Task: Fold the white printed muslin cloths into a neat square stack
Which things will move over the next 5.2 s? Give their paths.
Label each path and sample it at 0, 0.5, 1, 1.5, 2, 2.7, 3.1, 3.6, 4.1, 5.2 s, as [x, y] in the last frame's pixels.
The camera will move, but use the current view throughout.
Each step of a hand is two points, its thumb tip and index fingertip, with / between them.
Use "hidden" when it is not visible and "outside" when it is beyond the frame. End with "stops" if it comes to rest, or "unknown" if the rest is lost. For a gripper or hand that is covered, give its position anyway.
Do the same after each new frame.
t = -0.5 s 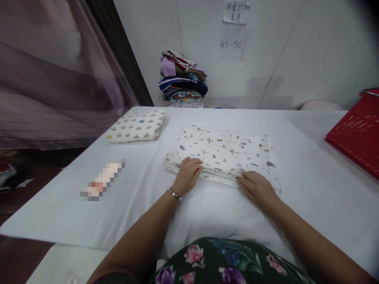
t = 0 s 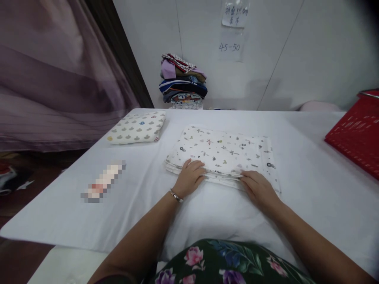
left hand: [204, 176]/[206, 174] [210, 176]/[213, 177] [210, 175]/[212, 175] [210, 177]/[212, 177] [209, 177]/[207, 180] [209, 178]/[206, 183] [208, 177]/[205, 183] [207, 177]/[205, 182] [192, 170]/[190, 172] [165, 163]/[167, 167]
right hand: [244, 183]/[239, 181] [243, 184]/[239, 180] [241, 184]/[237, 181] [242, 185]/[239, 183] [242, 184]/[236, 184] [228, 146]/[227, 138] [221, 142]/[219, 135] [208, 144]/[207, 137] [179, 160]/[178, 163] [172, 162]/[171, 162]

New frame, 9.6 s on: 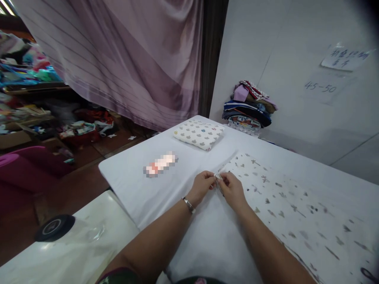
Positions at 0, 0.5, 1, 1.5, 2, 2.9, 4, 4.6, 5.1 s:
white muslin cloth with small scattered prints: [290, 207] [290, 210] [294, 215] [287, 213] [284, 210] [283, 207] [277, 202] [276, 203] [285, 205]
left hand: [216, 179]/[216, 178] [219, 176]/[214, 179] [229, 162]/[226, 163] [217, 175]/[214, 176] [214, 179]/[212, 180] [219, 178]/[215, 177] [220, 178]/[213, 176] [219, 177]/[214, 178] [220, 175]/[218, 168]
right hand: [220, 179]/[219, 179] [219, 185]/[214, 180] [267, 217]/[256, 195] [274, 230]/[260, 218] [310, 267]/[295, 243] outside outside outside outside

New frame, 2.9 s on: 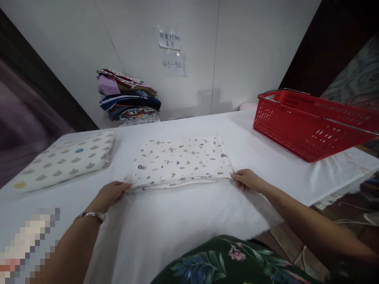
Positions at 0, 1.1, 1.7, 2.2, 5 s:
white muslin cloth with small scattered prints: [182, 163] [179, 163] [180, 163] [181, 161] [171, 174]
left hand: [131, 185]/[127, 188] [130, 185]/[125, 189] [130, 185]/[127, 190] [125, 183]/[122, 178] [122, 221]/[128, 206]
right hand: [230, 176]/[237, 182] [226, 164]/[230, 163] [227, 172]/[233, 175] [228, 164]/[230, 162] [206, 167]/[203, 161]

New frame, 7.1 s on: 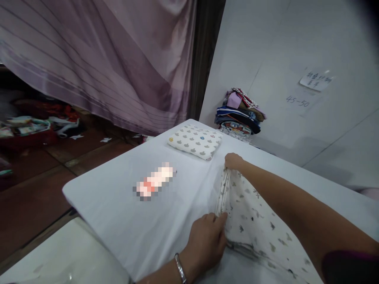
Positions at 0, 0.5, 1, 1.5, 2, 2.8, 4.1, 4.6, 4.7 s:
white muslin cloth with small scattered prints: [266, 230] [265, 225] [283, 223] [283, 221] [279, 218] [275, 218] [278, 219] [279, 215] [279, 215]
left hand: [222, 235]/[228, 217] [219, 225]/[217, 203] [223, 182]/[220, 183] [226, 177]/[227, 181] [224, 168]/[225, 167] [222, 162]/[222, 163] [221, 162]/[221, 163] [222, 164]/[221, 167] [223, 167]/[221, 172]

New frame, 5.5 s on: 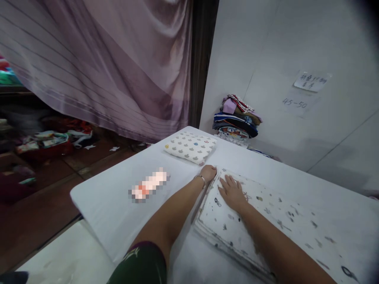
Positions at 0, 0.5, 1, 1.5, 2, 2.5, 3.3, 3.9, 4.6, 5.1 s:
white muslin cloth with small scattered prints: [269, 222] [269, 221] [271, 222] [277, 234] [284, 238] [284, 235] [286, 236] [286, 235] [290, 238] [289, 237]
left hand: [219, 170]/[216, 173] [219, 168]/[217, 166] [218, 168]/[216, 171] [200, 208]/[199, 210] [200, 224]/[199, 225] [198, 230]/[199, 230] [197, 227]/[198, 226] [199, 232]/[195, 233] [203, 225]/[201, 230] [203, 224]/[201, 230]

